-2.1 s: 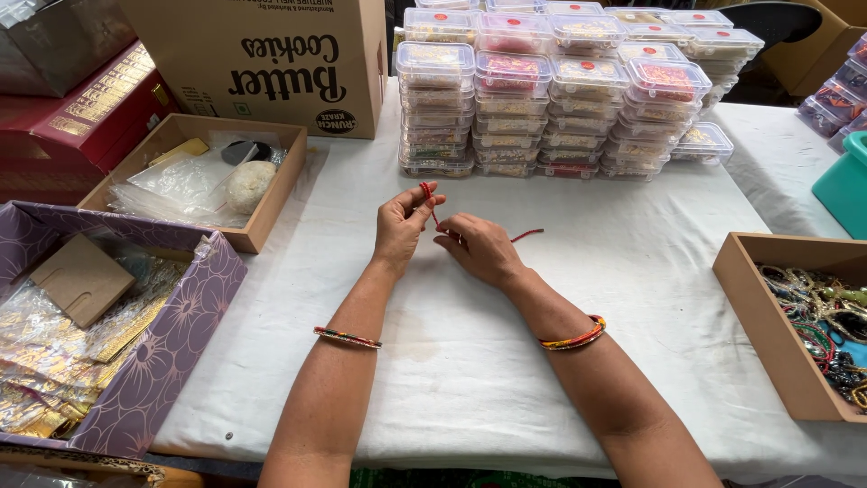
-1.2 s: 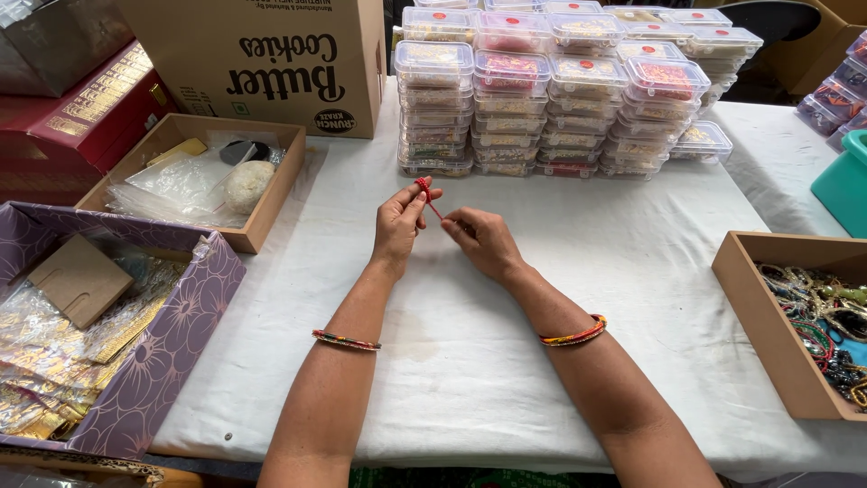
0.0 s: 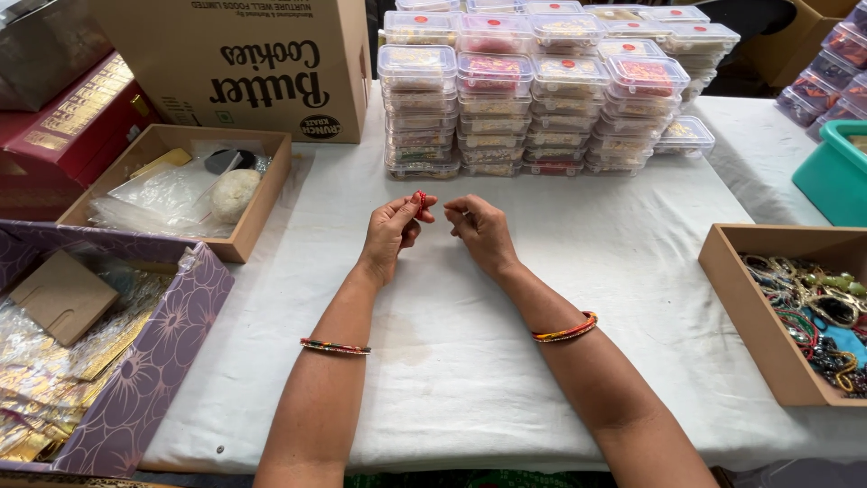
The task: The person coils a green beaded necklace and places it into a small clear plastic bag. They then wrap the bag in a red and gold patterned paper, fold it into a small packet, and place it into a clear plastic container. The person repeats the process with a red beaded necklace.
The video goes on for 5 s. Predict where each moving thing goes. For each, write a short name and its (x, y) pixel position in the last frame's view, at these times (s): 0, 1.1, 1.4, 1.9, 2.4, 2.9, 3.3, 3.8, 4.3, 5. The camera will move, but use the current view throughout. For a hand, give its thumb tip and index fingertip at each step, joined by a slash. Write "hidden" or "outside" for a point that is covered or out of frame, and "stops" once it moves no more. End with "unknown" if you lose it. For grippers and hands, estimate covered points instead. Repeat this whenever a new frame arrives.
red beaded necklace: (420, 203) (433, 211) (436, 215) (432, 220) (432, 219) (431, 212) (427, 217) (422, 217) (426, 220) (430, 221)
left hand: (419, 197)/(435, 206) (423, 204)/(433, 220) (425, 207)/(435, 216) (431, 225)/(430, 221) (431, 224)/(432, 220) (432, 218)/(433, 219) (427, 220)/(426, 221) (429, 217)/(429, 225) (430, 222)/(431, 226) (424, 229)/(423, 225)
right hand: (449, 213)/(447, 207) (432, 223)/(431, 211) (428, 223)/(436, 220) (436, 223)/(436, 221) (436, 223)/(437, 218) (439, 215)/(435, 209) (434, 222)/(430, 212) (433, 226)/(438, 218) (436, 230)/(438, 223) (442, 215)/(442, 219)

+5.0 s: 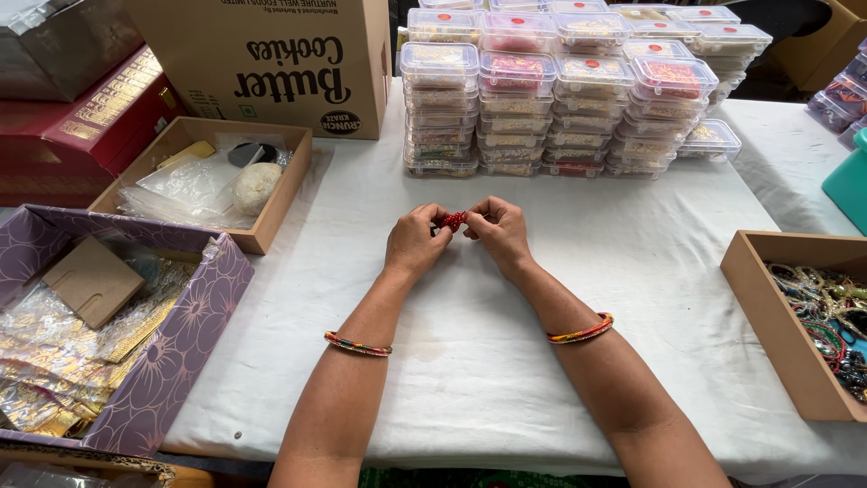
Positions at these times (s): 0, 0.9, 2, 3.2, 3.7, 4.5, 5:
left hand: (450, 227)/(448, 223) (450, 225)/(451, 221) (455, 220)/(453, 198) (450, 216)/(452, 207) (456, 215)/(456, 213) (453, 207)/(453, 198) (403, 177)/(396, 171)
right hand: (468, 213)/(468, 217) (465, 219)/(465, 216) (462, 220)/(468, 205) (474, 204)/(473, 193) (460, 224)/(459, 209) (466, 218)/(467, 210) (471, 222)/(471, 216)

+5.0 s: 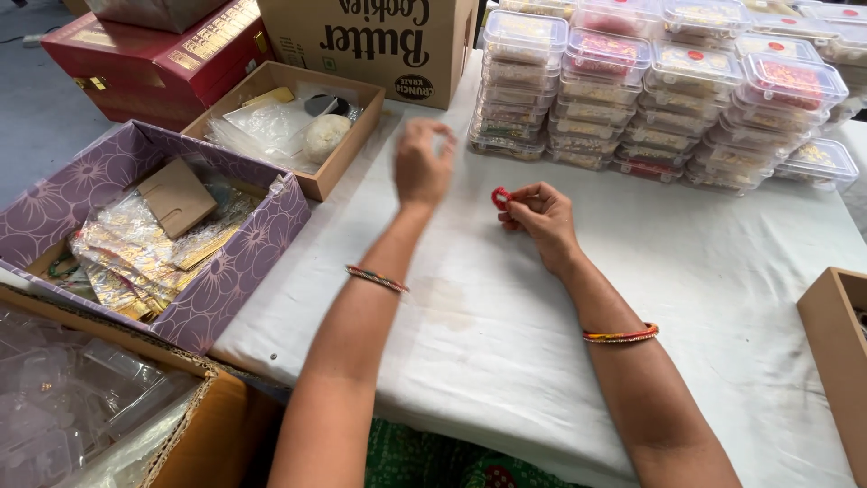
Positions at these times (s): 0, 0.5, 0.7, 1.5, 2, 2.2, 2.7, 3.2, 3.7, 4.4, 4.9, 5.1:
red beaded necklace: (501, 198) (496, 202) (499, 204) (486, 191) (491, 193) (494, 188) (487, 194) hidden hidden (508, 179) (511, 181) (480, 193)
small clear plastic bag: hidden (310, 105) (330, 89) (492, 174) (461, 171) (463, 168) (466, 158) (472, 173) (515, 174) (520, 158) (505, 160) (502, 160)
left hand: (452, 143)/(446, 135) (308, 126)/(306, 128) (355, 105)/(349, 120) (492, 194)/(503, 183) (478, 196)/(483, 195) (479, 193)/(486, 196) (475, 189)/(489, 183) (493, 197)/(505, 187) (491, 186)/(506, 173) (483, 155)/(469, 138) (466, 146)/(483, 146) (473, 150)/(483, 147)
right hand: (511, 200)/(512, 194) (507, 206)/(507, 201) (510, 206)/(510, 200) (498, 200)/(491, 192) (503, 197)/(497, 194) (505, 194)/(500, 191) (496, 211)/(486, 204) (501, 200)/(492, 193) (496, 199)/(498, 191) (561, 146)/(559, 151) (516, 157)/(519, 159) (522, 158)/(523, 161)

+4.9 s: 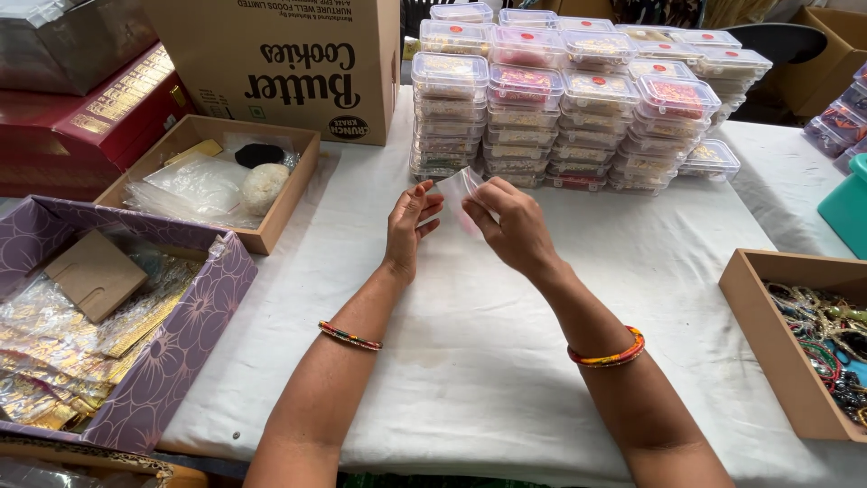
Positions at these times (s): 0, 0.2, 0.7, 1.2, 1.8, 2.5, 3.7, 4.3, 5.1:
red beaded necklace: (467, 218) (439, 233) (435, 238) (439, 237) (436, 233) (455, 236) hidden (463, 220) (465, 232)
small clear plastic bag: (458, 198) (455, 198) (461, 208) (468, 216) (467, 223) (475, 210) (453, 207) (456, 219) (463, 228)
left hand: (418, 189)/(432, 186) (425, 193)/(432, 186) (437, 215)/(441, 210) (440, 217)/(441, 206) (424, 220)/(438, 221) (456, 237)/(468, 214) (431, 216)/(445, 202) (450, 216)/(440, 203) (462, 235)/(464, 225)
right hand: (470, 196)/(473, 196) (476, 196)/(477, 198) (497, 203)/(505, 186) (499, 212)/(498, 210) (508, 211)/(499, 209) (492, 205)/(498, 183) (452, 242)/(447, 230) (476, 220)/(487, 206) (474, 218)/(481, 217)

